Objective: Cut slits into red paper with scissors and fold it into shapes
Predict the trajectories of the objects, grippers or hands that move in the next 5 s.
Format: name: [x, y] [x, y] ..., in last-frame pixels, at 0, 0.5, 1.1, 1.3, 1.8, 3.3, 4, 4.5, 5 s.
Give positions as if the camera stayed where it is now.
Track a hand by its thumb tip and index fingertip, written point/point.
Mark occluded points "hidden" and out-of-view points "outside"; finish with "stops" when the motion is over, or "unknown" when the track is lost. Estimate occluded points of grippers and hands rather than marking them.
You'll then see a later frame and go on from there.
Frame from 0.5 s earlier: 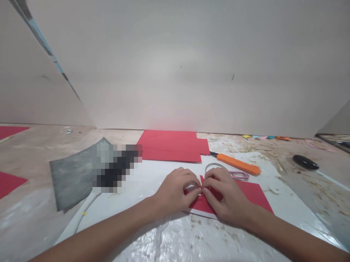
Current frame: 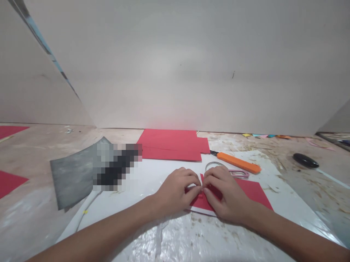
left hand: [199, 188]/[201, 193] [202, 190]/[203, 196] [197, 188]/[198, 192] [194, 190]/[194, 196] [192, 186]/[193, 190] [198, 179]/[198, 181] [199, 180]/[199, 182] stops
right hand: [208, 190]/[206, 193] [207, 190]/[204, 193] [209, 174]/[202, 170] [202, 181]/[197, 177] [201, 181]/[199, 183] [201, 181]/[201, 185] stops

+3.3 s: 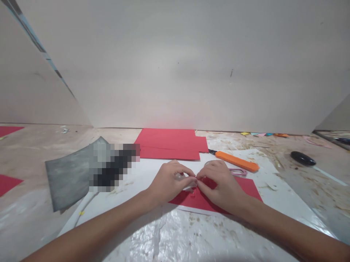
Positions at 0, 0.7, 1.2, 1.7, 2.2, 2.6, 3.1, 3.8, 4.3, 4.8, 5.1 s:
left hand: [195, 179]/[195, 181] [196, 180]/[196, 182] [195, 179]/[196, 182] [196, 182]/[197, 184] [194, 180]/[195, 183] [193, 181]/[197, 185] [194, 180]/[198, 184] [194, 178]/[200, 186] [197, 179]/[205, 191] [200, 192]/[198, 195] [199, 188]/[198, 183]

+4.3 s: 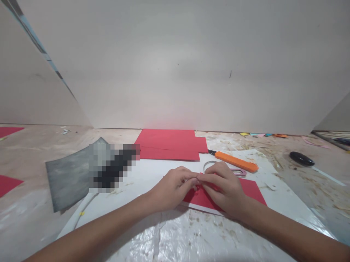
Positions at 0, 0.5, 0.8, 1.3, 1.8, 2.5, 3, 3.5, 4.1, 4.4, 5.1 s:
left hand: [197, 179]/[204, 191] [200, 192]/[198, 195] [199, 188]/[198, 183] [196, 184]/[199, 180] [193, 185]/[196, 182] [194, 183]/[195, 185] [196, 183]/[196, 189] [194, 185]/[196, 187] [195, 186]/[195, 189] [192, 187]/[195, 189] [194, 192]/[196, 191]
right hand: [205, 179]/[197, 181] [200, 179]/[198, 182] [198, 180]/[197, 183] [198, 178]/[199, 184] [198, 181]/[199, 188] [200, 183]/[199, 185] [201, 186]/[198, 187] [200, 185]/[197, 188] [200, 188]/[198, 191] [200, 188]/[198, 192] [200, 190]/[199, 194]

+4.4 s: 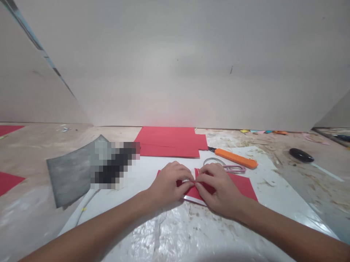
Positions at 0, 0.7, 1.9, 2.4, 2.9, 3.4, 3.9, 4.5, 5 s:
left hand: [192, 183]/[194, 185] [193, 187]/[195, 187] [189, 177]/[191, 178] [195, 178]/[196, 180] [193, 174]/[196, 172] [194, 177]/[196, 177] [195, 176]/[196, 178] stops
right hand: [199, 184]/[198, 187] [199, 186]/[198, 189] [197, 177]/[194, 178] [200, 178]/[195, 175] [198, 176]/[196, 182] stops

